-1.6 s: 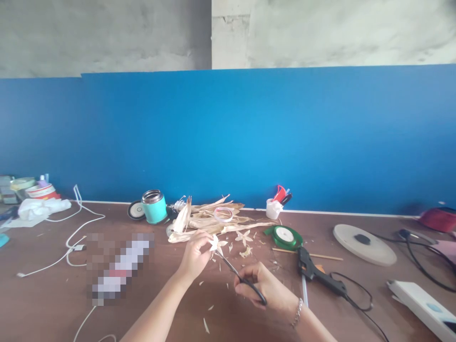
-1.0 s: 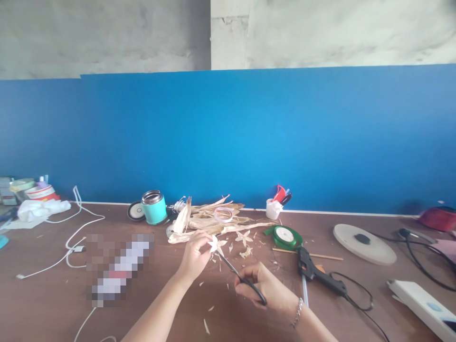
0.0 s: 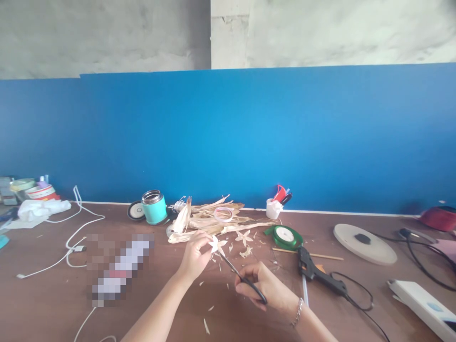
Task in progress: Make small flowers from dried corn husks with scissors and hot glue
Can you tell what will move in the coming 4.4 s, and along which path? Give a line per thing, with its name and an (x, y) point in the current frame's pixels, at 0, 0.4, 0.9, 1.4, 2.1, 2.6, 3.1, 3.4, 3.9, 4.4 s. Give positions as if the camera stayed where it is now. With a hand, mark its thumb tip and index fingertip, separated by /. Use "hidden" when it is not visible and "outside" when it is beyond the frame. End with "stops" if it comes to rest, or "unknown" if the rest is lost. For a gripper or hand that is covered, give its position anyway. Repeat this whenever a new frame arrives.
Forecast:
black-handled scissors: (241, 278) (241, 279) (250, 258) (250, 255) (249, 258) (249, 257) (252, 256) (258, 256) stops
small corn husk flower: (217, 245) (216, 246) (216, 245) (229, 257) (233, 260) (231, 258) (225, 244) (233, 256) (237, 261) (236, 267)
left hand: (214, 246)/(217, 250) (214, 245)/(216, 249) (214, 245)/(214, 248) (226, 255)/(224, 261) (231, 259)/(230, 264) (229, 257)/(228, 264) (223, 248)/(222, 260) (230, 257)/(232, 269) (234, 261)/(236, 264) (235, 267)/(236, 271)
right hand: (237, 288)/(238, 290) (238, 291)/(239, 292) (243, 265)/(244, 264) (237, 264)/(239, 251) (238, 267)/(240, 253) (238, 267)/(239, 254) (240, 263)/(241, 255) (244, 261)/(243, 251) (243, 263)/(244, 252) (242, 264)/(244, 252)

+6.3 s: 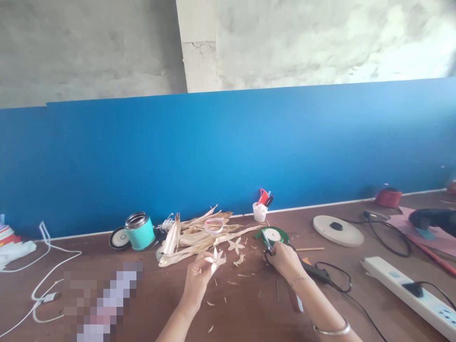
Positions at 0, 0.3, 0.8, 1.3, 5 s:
black-handled scissors: (269, 247) (267, 247) (276, 253) hidden (265, 247)
small corn husk flower: (216, 259) (214, 257) (216, 257) (219, 261) (233, 244)
small corn husk flower: (236, 245) (236, 245) (236, 245) (232, 242) (248, 246)
broad dried corn husk: (172, 237) (172, 237) (172, 237) (172, 237) (177, 229)
left hand: (218, 263)/(217, 272) (215, 260)/(217, 264) (214, 260)/(217, 262) (219, 262)/(220, 254) (173, 229)/(174, 222)
right hand: (272, 254)/(273, 254) (274, 255)/(273, 254) (242, 245)/(247, 259) (240, 243)/(240, 253) (281, 261)/(273, 253)

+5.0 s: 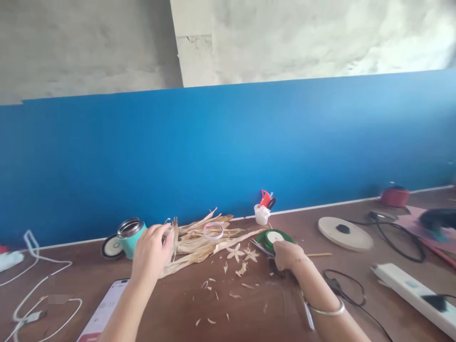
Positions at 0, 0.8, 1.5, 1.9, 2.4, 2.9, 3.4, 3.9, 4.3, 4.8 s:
black-handled scissors: (268, 253) (254, 247) (235, 239) (226, 251) (214, 268) stops
broad dried corn husk: (173, 237) (177, 227) (217, 250) (186, 239) stops
left hand: (169, 239)/(169, 230) (179, 234)/(177, 233) (225, 258)/(226, 248) (197, 240)/(197, 237) (195, 241)/(195, 244) (195, 241)/(194, 252) (194, 241)/(193, 246) stops

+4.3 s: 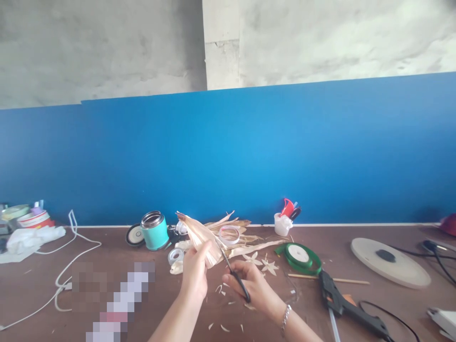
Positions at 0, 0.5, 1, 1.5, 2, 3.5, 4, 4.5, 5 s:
black-handled scissors: (231, 270) (231, 270) (232, 269) (233, 270) (235, 272) (236, 279) (235, 276) stops
right hand: (221, 278)/(231, 282) (220, 280)/(231, 281) (221, 278)/(230, 280) (224, 280)/(232, 284) (228, 282)/(235, 287) (230, 293)/(235, 293) (230, 290)/(234, 290) stops

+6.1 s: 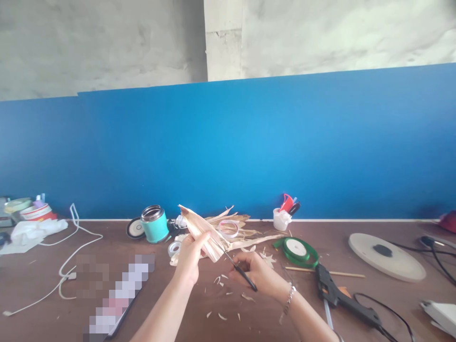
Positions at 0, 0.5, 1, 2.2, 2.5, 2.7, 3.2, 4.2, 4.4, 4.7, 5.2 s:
black-handled scissors: (235, 265) (236, 264) (236, 264) (239, 268) (239, 268) (239, 269) (248, 245) (244, 248) (246, 247) (247, 246) (235, 263)
broad dried corn husk: (203, 233) (202, 234) (204, 237) (209, 241) (209, 240) (203, 237) (220, 247) (218, 244) (219, 246) (217, 246) (201, 233)
left hand: (211, 232)/(209, 234) (211, 232)/(209, 235) (213, 234)/(209, 242) (217, 238)/(213, 244) (219, 240)/(216, 239) (211, 235)/(208, 234) (228, 245)/(228, 243) (231, 246)/(229, 243) (231, 249)/(229, 243) (225, 242)/(224, 239) (212, 231)/(211, 232)
right hand: (231, 277)/(232, 277) (232, 274)/(233, 275) (230, 273)/(231, 274) (229, 272)/(231, 273) (228, 273)/(228, 272) (236, 282)/(235, 276) (235, 249)/(239, 242) (233, 254)/(237, 246) (234, 251)/(239, 244) (235, 249)/(239, 245) (231, 274)/(228, 270)

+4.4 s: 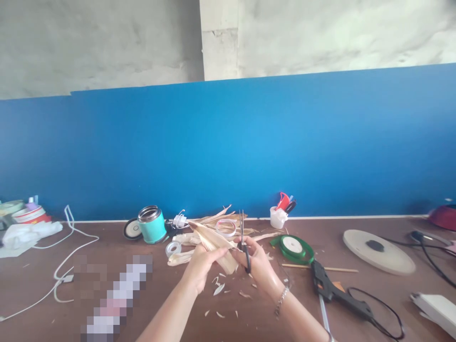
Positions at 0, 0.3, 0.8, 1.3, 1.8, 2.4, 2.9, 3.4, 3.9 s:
black-handled scissors: (243, 245) (244, 245) (233, 262) (233, 260) (233, 260) (233, 260) (234, 261) (234, 264) (235, 267)
broad dried corn husk: (217, 245) (214, 245) (199, 233) (200, 233) (200, 233) (200, 233) (202, 233) stops
left hand: (229, 248)/(226, 242) (223, 241)/(222, 238) (209, 230)/(208, 232) (212, 231)/(210, 232) (211, 232)/(210, 232) (209, 230)/(209, 233) (209, 230)/(209, 232) (208, 232)/(208, 231) (209, 236)/(209, 234)
right hand: (232, 249)/(237, 243) (232, 247)/(236, 244) (229, 272)/(226, 269) (228, 270)/(227, 269) (228, 268)/(228, 268) (225, 272)/(228, 269) (226, 274)/(229, 272) (226, 278)/(229, 277) (229, 280)/(232, 282)

